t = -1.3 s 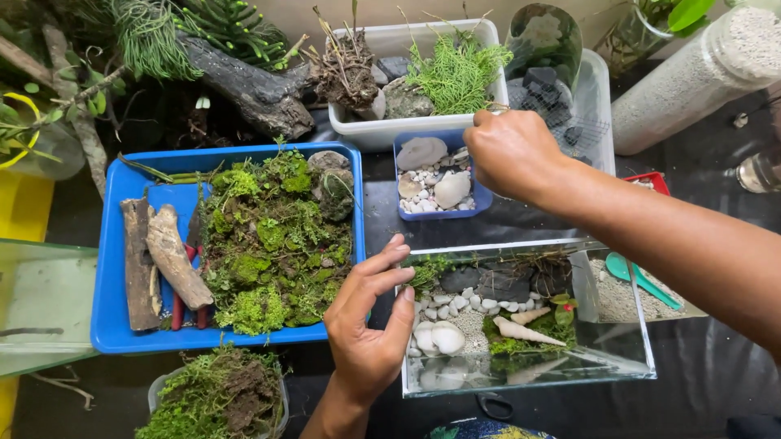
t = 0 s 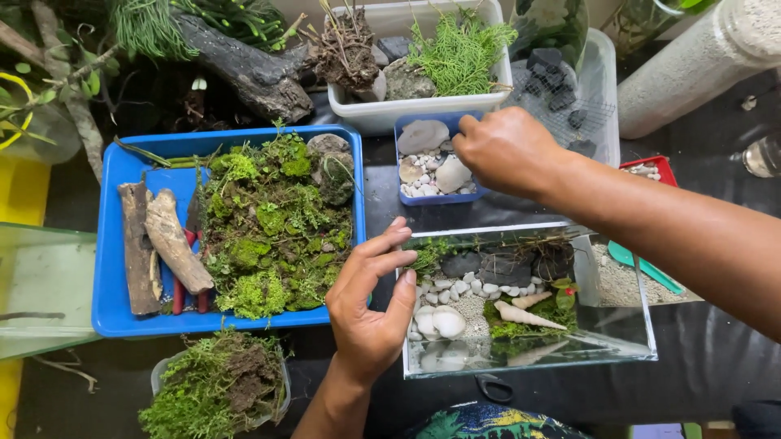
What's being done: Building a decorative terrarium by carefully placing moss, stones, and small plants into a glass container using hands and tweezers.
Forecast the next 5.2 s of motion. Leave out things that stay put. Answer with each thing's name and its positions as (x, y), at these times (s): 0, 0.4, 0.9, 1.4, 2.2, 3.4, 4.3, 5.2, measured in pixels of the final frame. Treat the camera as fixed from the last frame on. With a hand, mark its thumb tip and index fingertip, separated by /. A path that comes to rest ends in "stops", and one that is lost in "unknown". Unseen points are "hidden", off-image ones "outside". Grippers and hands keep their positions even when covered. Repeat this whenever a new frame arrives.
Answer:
metal tweezers: hidden hidden (468, 128) (534, 126) (563, 168) (560, 200) (539, 213) (550, 238)
left hand: (409, 270)/(417, 257) (409, 270)/(417, 257) (408, 269)/(416, 254) (457, 149)/(483, 146) (441, 143)/(445, 153) (546, 223)/(547, 219) (493, 232)/(502, 221) (493, 237)/(497, 221)
right hand: (477, 144)/(482, 153) (495, 141)/(490, 150) (504, 127)/(495, 128) (547, 130)/(550, 123) (574, 172)/(573, 171) (551, 224)/(558, 214) (579, 239)/(563, 222) (575, 249)/(576, 244)

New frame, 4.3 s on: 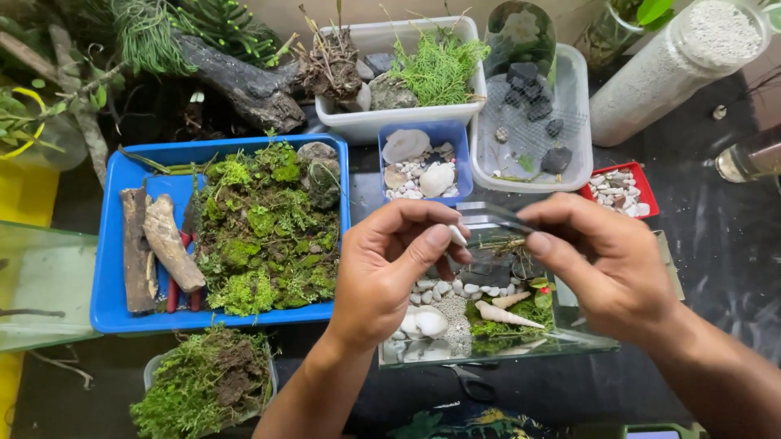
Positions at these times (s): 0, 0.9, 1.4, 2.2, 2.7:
metal tweezers: (498, 217) (508, 240) (465, 275) hidden hidden
left hand: (446, 232)/(456, 222) (448, 237)/(454, 223) (418, 225)/(429, 212) (428, 229)/(439, 222) (433, 232)/(444, 224)
right hand: (532, 241)/(520, 225) (530, 250)/(532, 245) (481, 273)/(488, 274) (467, 283)/(441, 265) (472, 283)/(448, 266)

